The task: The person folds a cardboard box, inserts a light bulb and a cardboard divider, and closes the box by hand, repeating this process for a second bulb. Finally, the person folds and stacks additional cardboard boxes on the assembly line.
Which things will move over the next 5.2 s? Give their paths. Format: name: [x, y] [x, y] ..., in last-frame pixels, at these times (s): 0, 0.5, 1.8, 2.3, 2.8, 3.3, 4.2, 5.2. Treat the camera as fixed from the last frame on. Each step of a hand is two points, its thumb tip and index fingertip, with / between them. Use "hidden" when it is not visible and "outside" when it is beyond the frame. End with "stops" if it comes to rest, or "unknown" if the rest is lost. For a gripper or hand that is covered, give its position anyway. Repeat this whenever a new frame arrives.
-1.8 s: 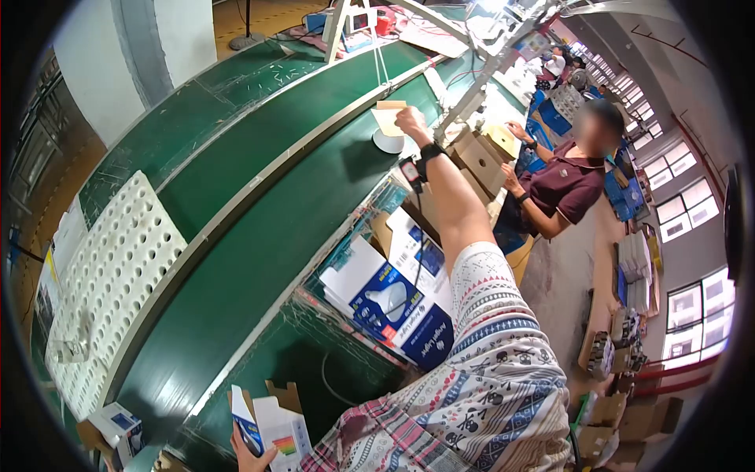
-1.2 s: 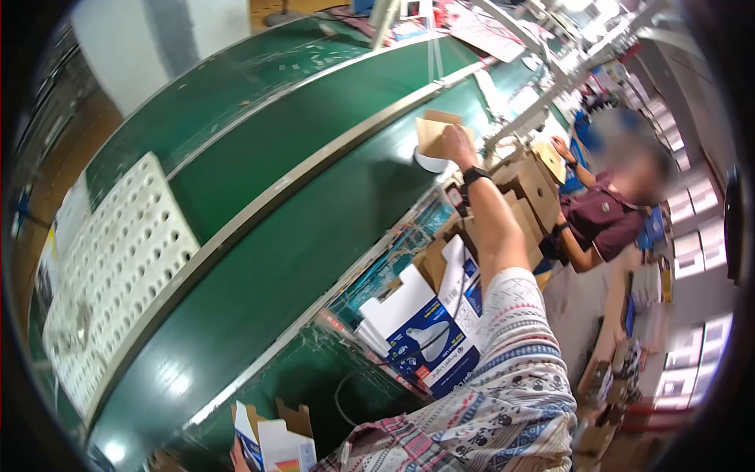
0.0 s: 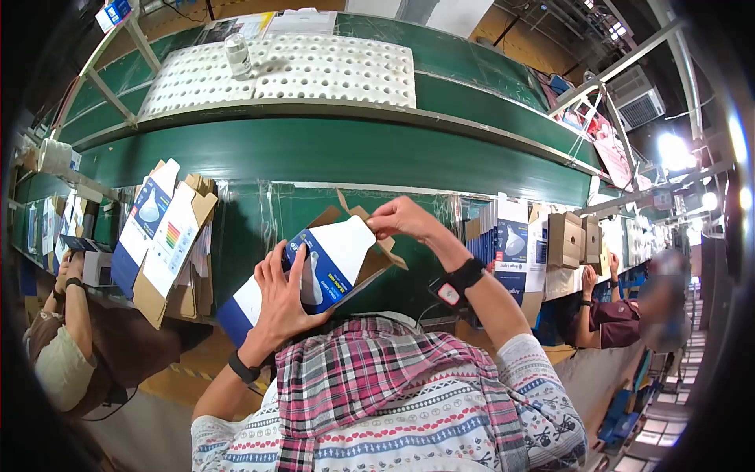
blue and white light bulb box: [309, 274] [295, 265] [317, 245] [289, 225] [299, 236] [297, 238] [290, 262] [298, 240]
left hand: [329, 309]/[304, 247] [319, 298]/[300, 238] [334, 278]/[325, 220] [308, 237]/[277, 198] [300, 190]/[281, 182] [296, 177]/[298, 182] [301, 200]/[295, 208] [260, 222]/[249, 210]
right hand: [369, 221]/[368, 227] [358, 223]/[355, 230] [342, 220]/[335, 221] [346, 195]/[327, 202] [347, 188]/[332, 195] [329, 206]/[323, 212] [310, 224]/[314, 221] [324, 193]/[319, 205]

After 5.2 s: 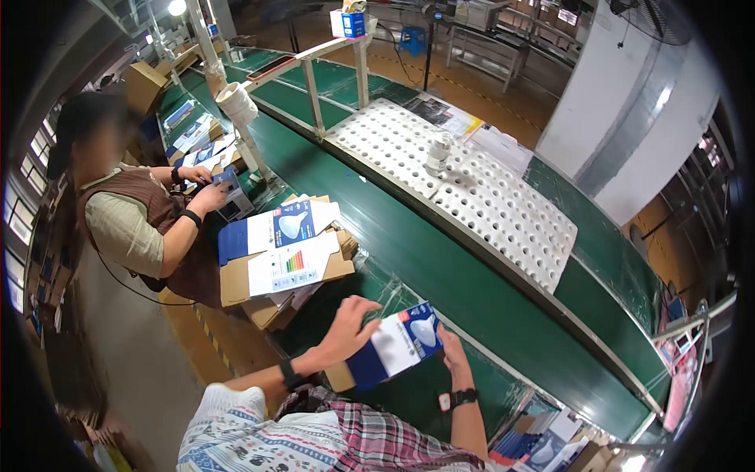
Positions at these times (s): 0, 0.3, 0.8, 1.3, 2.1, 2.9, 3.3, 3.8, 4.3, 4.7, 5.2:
blue and white light bulb box: [392, 346] [401, 330] [405, 334] [409, 324] [436, 234] [404, 210] stops
white bulb with cardboard divider: hidden [398, 331] [416, 339] [414, 329] [442, 226] [406, 206] [406, 206] [406, 206] hidden hidden hidden
blue and white light bulb box: [283, 245] [283, 245] [283, 245] [283, 245] [283, 245] [288, 243] [291, 242] [312, 278] [347, 373] [360, 385] [364, 401]
left hand: [379, 325]/[378, 309] [366, 348]/[375, 336] [413, 353]/[417, 346] [414, 379]/[420, 361] [410, 241]/[423, 231] [284, 225]/[276, 209] [284, 219]/[277, 206] [302, 239]/[309, 219] [343, 336]/[358, 318] [364, 350]/[376, 336] [370, 410]/[380, 370]
right hand: [439, 326]/[427, 330] [443, 342]/[426, 338] [438, 357]/[421, 348] [434, 359]/[423, 346] [455, 326]/[448, 320] [445, 350]/[440, 344] [432, 356]/[428, 351] [402, 337]/[400, 328] [398, 396]/[407, 384] [409, 410]/[412, 407] [420, 406]/[417, 404]

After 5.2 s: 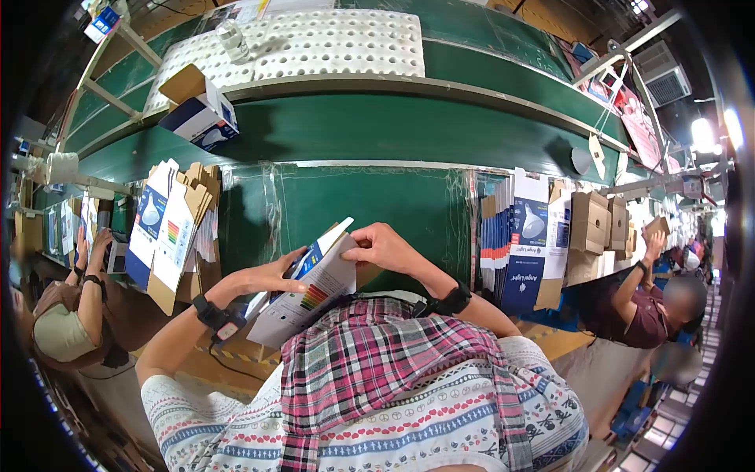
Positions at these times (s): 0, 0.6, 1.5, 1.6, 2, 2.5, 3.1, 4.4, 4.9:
blue and white light bulb box: [304, 289] [318, 247] [384, 198] [387, 199] [398, 201] [347, 216] [333, 230] hidden [327, 194]
white bulb with cardboard divider: [586, 158] [586, 158] [575, 150] [573, 150] [567, 149] [491, 127] [392, 210] hidden hidden
left hand: [303, 292]/[299, 250] [307, 258]/[299, 204] [364, 210]/[359, 173] unknown
right hand: [346, 253]/[345, 254] [434, 181]/[430, 178] [585, 156]/[588, 147] [582, 158]/[583, 148] [574, 145]/[577, 145] [530, 121]/[524, 122] [397, 194]/[391, 196] [369, 234]/[358, 225] [392, 172]/[372, 179]

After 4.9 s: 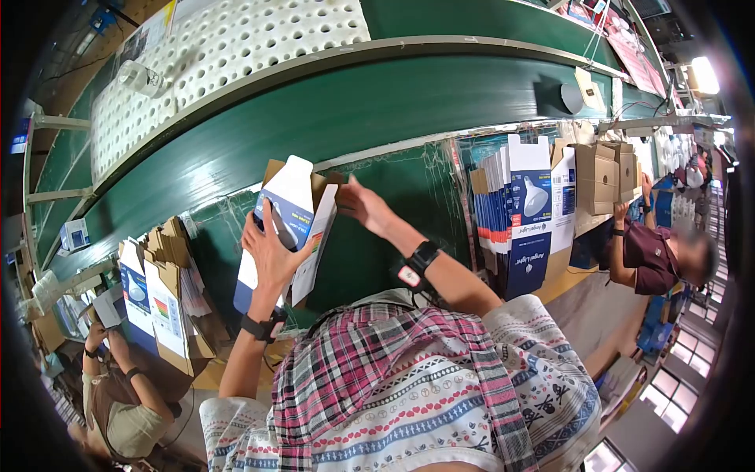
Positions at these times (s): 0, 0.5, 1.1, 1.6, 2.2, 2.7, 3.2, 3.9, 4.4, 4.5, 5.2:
blue and white light bulb box: [287, 234] [295, 244] [296, 248] [292, 257] [292, 268] [290, 272] [283, 248] [259, 208] [224, 102] [216, 102] [143, 188]
white bulb with cardboard divider: hidden hidden hidden hidden hidden hidden hidden [273, 182] [230, 110] [224, 112] [206, 115]
left hand: [311, 241]/[263, 202] [288, 202]/[259, 184] [291, 189]/[288, 191] [288, 186]/[291, 185] [290, 186]/[281, 206] [281, 185]/[283, 196] [214, 308]/[216, 297] [295, 253]/[288, 221] [218, 148]/[212, 127] [211, 154]/[205, 125] [139, 280]/[120, 277]
right hand: [355, 175]/[335, 188] [335, 176]/[321, 190] [317, 192]/[315, 198] [320, 199]/[326, 178] [307, 218]/[316, 222] [307, 221]/[311, 215] [323, 172]/[318, 187] [327, 202]/[311, 197] [267, 158]/[265, 158] [275, 161]/[272, 162] [328, 201]/[321, 202]

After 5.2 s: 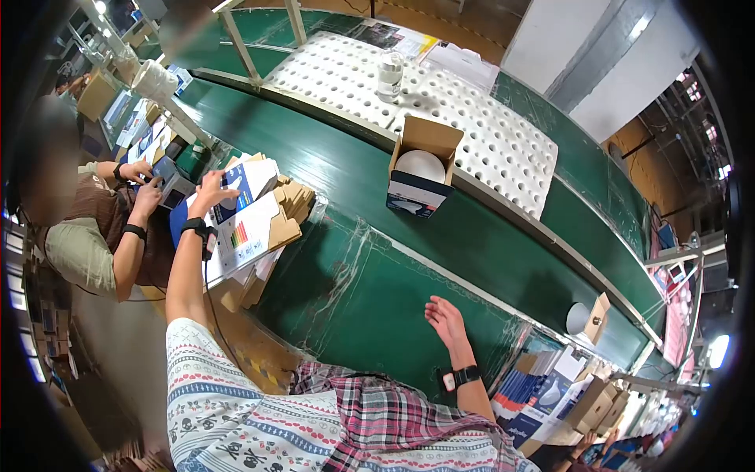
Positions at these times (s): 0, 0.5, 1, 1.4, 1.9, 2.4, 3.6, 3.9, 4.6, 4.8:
blue and white light bulb box: [236, 218] [224, 210] [311, 318] [344, 360] [379, 380] [389, 362] [428, 358] [419, 357] [427, 363] [425, 347]
white bulb with cardboard divider: [586, 320] [586, 320] [586, 320] [586, 320] [586, 320] [586, 320] [493, 357] [483, 371] hidden hidden
left hand: [237, 192]/[223, 168] [215, 166]/[207, 158] [324, 278]/[329, 256] [353, 320]/[356, 295] [385, 380]/[388, 327] [386, 373]/[399, 318] [419, 389]/[448, 334] [416, 389]/[440, 337] [428, 395]/[460, 344] [428, 374]/[450, 322]
right hand: [440, 302]/[432, 298] [420, 302]/[413, 300] [403, 319]/[407, 305] [412, 357]/[420, 343] [426, 381]/[428, 372] [537, 322]/[536, 318] [492, 342]/[483, 335] [476, 354]/[470, 347] [435, 357]/[430, 346] [453, 332]/[450, 324]

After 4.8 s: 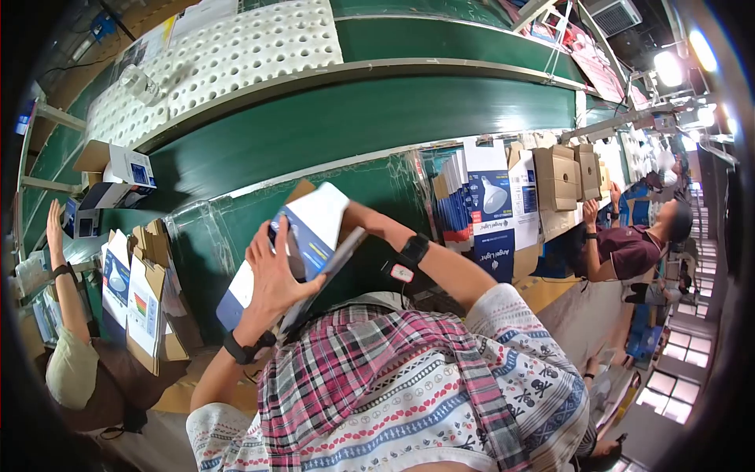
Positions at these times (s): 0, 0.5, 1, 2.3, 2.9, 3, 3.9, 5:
blue and white light bulb box: [293, 257] [270, 232] [282, 236] [279, 263] [276, 259] [276, 259] [276, 223] [194, 144]
white bulb with cardboard divider: hidden hidden hidden hidden hidden hidden [276, 217] [187, 143]
left hand: [318, 279]/[281, 220] [296, 237]/[246, 199] [269, 175]/[267, 175] [280, 195]/[278, 207] [264, 197]/[265, 194] [250, 206]/[252, 201] [304, 238]/[292, 218] [189, 177]/[185, 169]
right hand: [325, 220]/[319, 216] [310, 198]/[299, 202] [308, 182]/[300, 191] [285, 217]/[297, 219] [288, 214]/[294, 214] [289, 213]/[299, 217] [321, 212]/[305, 214] [349, 230]/[337, 235]

